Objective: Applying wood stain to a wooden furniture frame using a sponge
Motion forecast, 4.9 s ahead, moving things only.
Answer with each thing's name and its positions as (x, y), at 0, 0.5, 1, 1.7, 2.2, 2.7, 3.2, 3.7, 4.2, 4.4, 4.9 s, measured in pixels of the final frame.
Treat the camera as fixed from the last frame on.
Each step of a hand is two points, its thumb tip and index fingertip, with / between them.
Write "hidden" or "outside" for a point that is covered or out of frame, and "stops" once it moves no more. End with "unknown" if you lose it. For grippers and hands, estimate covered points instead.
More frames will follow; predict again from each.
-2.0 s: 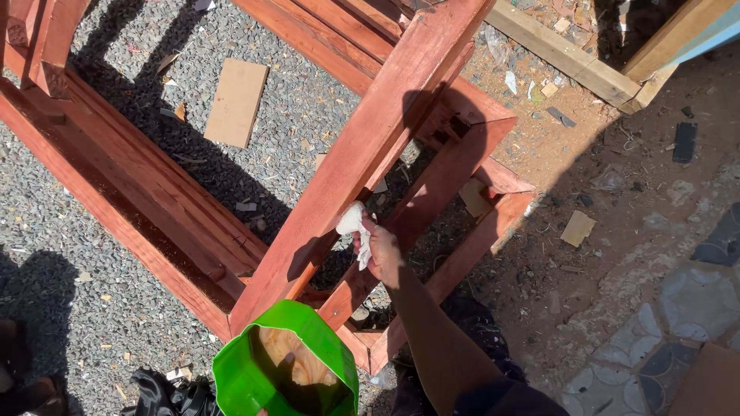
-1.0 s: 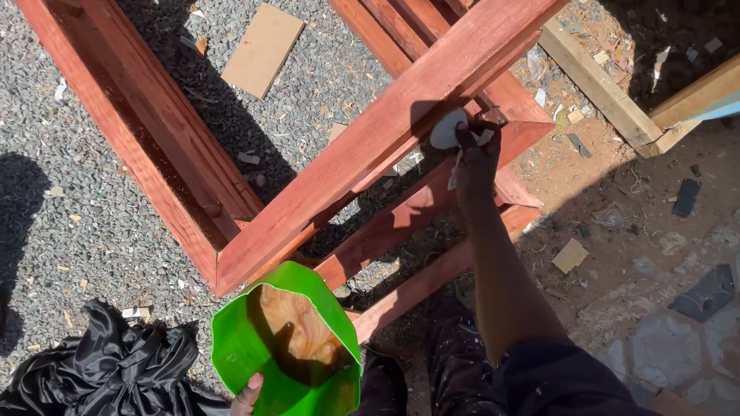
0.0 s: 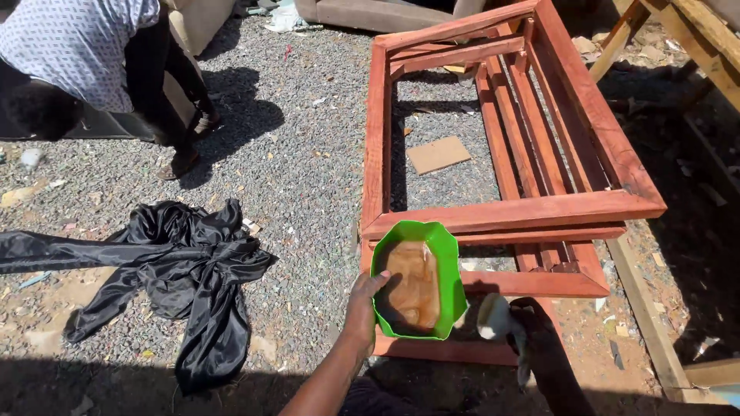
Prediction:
green cut plastic container: (416, 281) (409, 352) (315, 396) (230, 381) (241, 400) (234, 392) (258, 378) (244, 373) (265, 378) (279, 377) (343, 322)
white cloth-wrapped sponge pad: (495, 318) (499, 327) (421, 356) (258, 415) (271, 387) (297, 391) outside outside outside outside (401, 364)
left hand: (387, 275)/(385, 276) (371, 354)/(373, 343) (267, 388)/(278, 365) (172, 369)/(211, 332) (195, 363)/(239, 331) (188, 356)/(231, 332) (213, 354)/(239, 342) (195, 341)/(228, 334) (216, 345)/(242, 337) (237, 344)/(256, 332) (300, 297)/(304, 297)
right hand: (524, 313)/(528, 310) (544, 353)/(524, 343) (435, 386)/(435, 376) outside/(277, 385) (267, 387)/(284, 373) (313, 360)/(309, 357) (293, 402)/(291, 406) (275, 368)/(276, 375) (307, 392)/(320, 398) (297, 377)/(306, 393) (416, 325)/(398, 336)

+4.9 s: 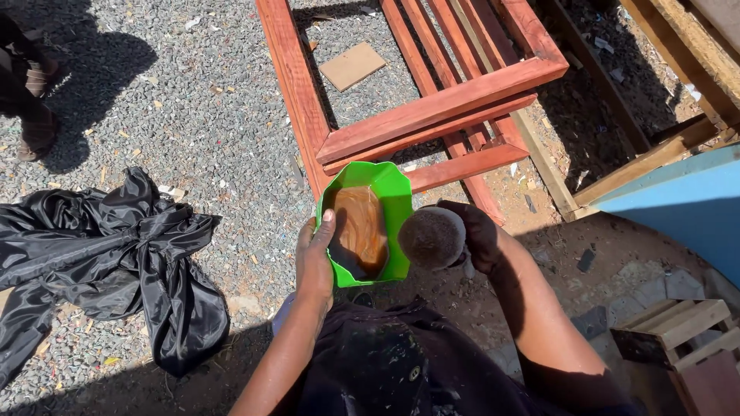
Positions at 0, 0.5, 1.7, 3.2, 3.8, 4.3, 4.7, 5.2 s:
green cut plastic container: (365, 224) (324, 147) (321, 68) outside (403, 5) (422, 38) (416, 33) (412, 45)
white cloth-wrapped sponge pad: (432, 238) (340, 205) (398, 173) (336, 123) (344, 128) (365, 142) (438, 112) (335, 152)
left hand: (324, 212)/(312, 219) (302, 116)/(293, 131) (307, 28)/(322, 51) outside outside (416, 16)/(415, 27) (416, 12)/(418, 29) (413, 21)/(415, 36)
right hand: (437, 201)/(421, 218) (350, 180)/(358, 183) (401, 180)/(408, 168) (336, 135)/(336, 128) (345, 134)/(347, 142) (369, 145)/(369, 147) (439, 113)/(441, 115) (346, 153)/(338, 155)

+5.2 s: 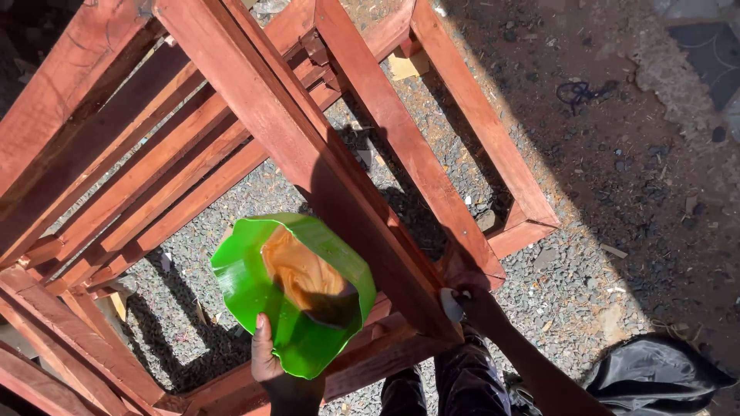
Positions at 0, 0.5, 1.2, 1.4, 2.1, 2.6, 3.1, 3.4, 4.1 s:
green cut plastic container: (294, 291) (294, 307) (337, 305) (337, 323) outside outside outside outside outside
white cloth-wrapped sponge pad: (452, 304) (330, 135) (393, 242) (421, 282) outside outside outside outside outside
left hand: (259, 319)/(269, 286) (261, 336)/(268, 303) (312, 339)/(323, 309) (309, 357)/(321, 319) outside outside outside outside outside
right hand: (449, 288)/(452, 296) (334, 131)/(334, 130) (407, 239)/(410, 238) (433, 281)/(425, 270) outside outside outside outside outside

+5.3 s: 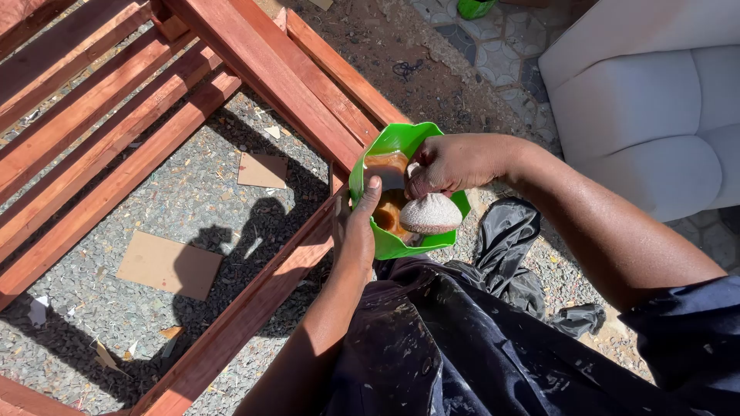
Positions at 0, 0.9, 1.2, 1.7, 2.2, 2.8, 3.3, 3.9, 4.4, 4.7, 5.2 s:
green cut plastic container: (407, 191) (342, 135) (318, 123) (329, 57) (350, 23) (324, 4) (332, 23) (340, 40) (311, 51) (289, 88) (292, 142)
white cloth-wrapped sponge pad: (431, 214) (429, 125) (390, 156) (389, 160) (388, 165) (389, 174) (380, 167) (370, 158) (401, 178) (338, 124) (344, 114)
left hand: (383, 165)/(357, 174) (323, 138)/(309, 133) (312, 124)/(306, 130) (324, 55)/(316, 57) (339, 18)/(340, 21) outside/(309, 7) (324, 17)/(318, 22) (336, 39)/(327, 42) (310, 51)/(300, 57) (285, 81)/(268, 88) (286, 139)/(274, 146)
right hand: (405, 197)/(426, 201) (443, 116)/(425, 117) (398, 152)/(395, 157) (371, 150)/(365, 147) (388, 160)/(385, 158) (394, 174)/(384, 169) (354, 120)/(345, 118) (376, 156)/(375, 156) (400, 175)/(398, 176) (340, 115)/(340, 120) (345, 110)/(341, 110)

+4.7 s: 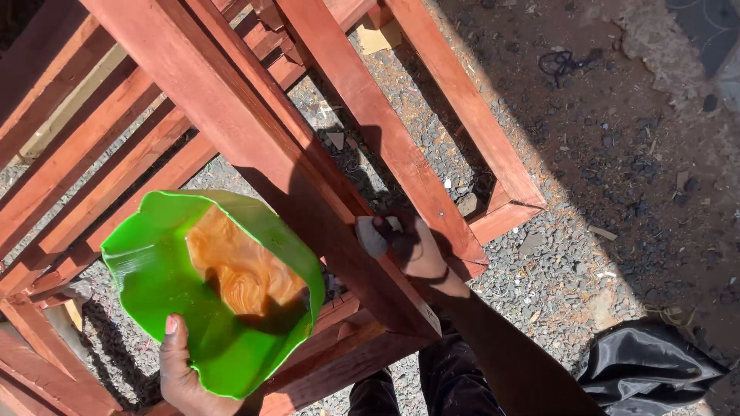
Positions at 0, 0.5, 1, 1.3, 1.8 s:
green cut plastic container: (216, 289) (229, 357) outside outside outside
white cloth-wrapped sponge pad: (372, 236) (371, 250) outside outside hidden
left hand: (173, 325)/(186, 276) (188, 396)/(208, 343) outside outside outside
right hand: (380, 223)/(380, 226) (374, 247)/(372, 238) outside outside unknown

